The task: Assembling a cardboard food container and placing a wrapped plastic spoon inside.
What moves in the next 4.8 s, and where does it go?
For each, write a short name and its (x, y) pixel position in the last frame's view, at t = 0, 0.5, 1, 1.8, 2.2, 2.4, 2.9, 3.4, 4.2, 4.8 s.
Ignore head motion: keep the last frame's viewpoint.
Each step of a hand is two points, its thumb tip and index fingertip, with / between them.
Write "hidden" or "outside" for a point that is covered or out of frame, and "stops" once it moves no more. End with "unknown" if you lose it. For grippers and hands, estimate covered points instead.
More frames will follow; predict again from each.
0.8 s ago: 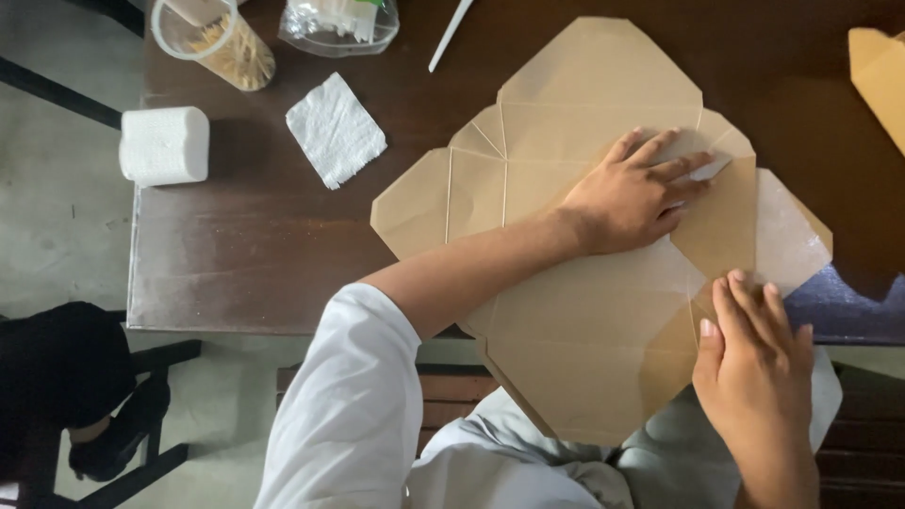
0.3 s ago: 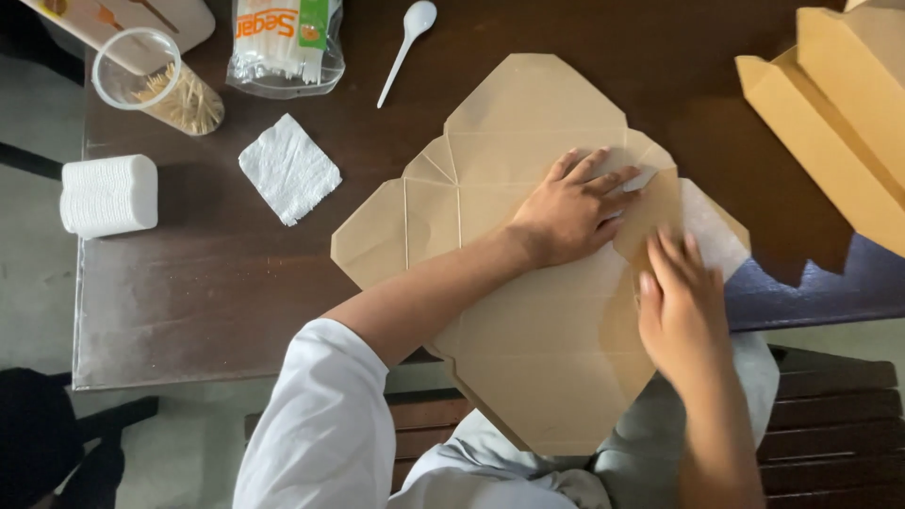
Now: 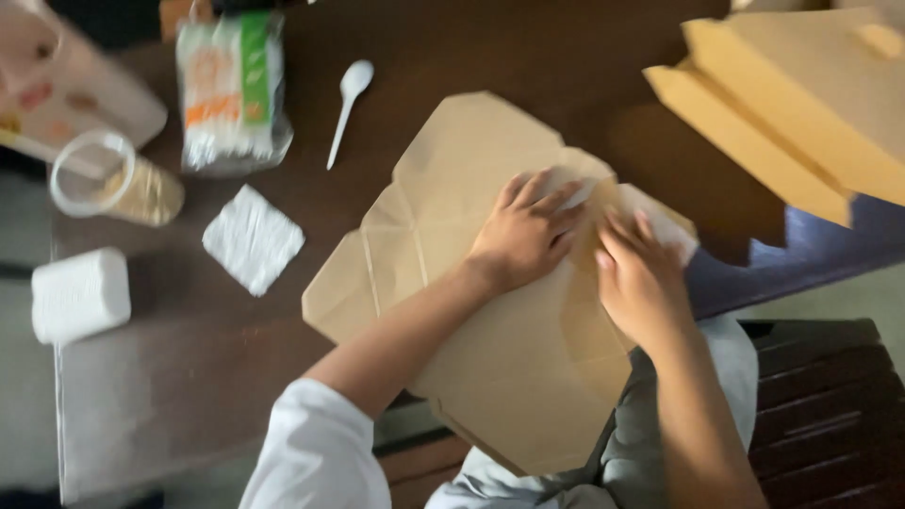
left hand: (571, 235)/(587, 205) (577, 239)/(587, 208) (583, 243)/(586, 206) stops
right hand: (603, 256)/(600, 223) (621, 315)/(620, 274) (616, 293)/(615, 254) (624, 323)/(627, 282) (602, 251)/(607, 212) (620, 314)/(626, 271) (611, 268)/(611, 227) (607, 257)/(607, 217) (614, 287)/(612, 248) (603, 234)/(602, 199)

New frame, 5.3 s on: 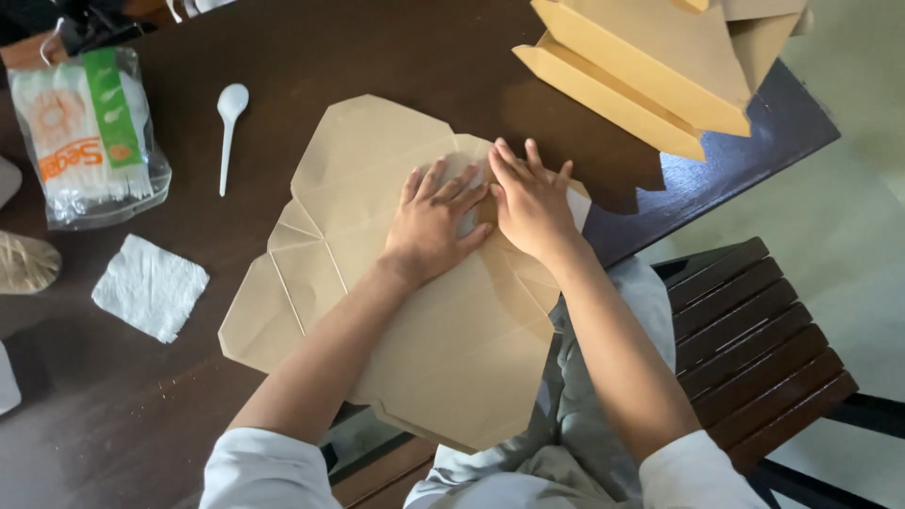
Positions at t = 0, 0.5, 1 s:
right hand: (499, 195)/(491, 157) (525, 238)/(516, 202) (537, 285)/(532, 246)

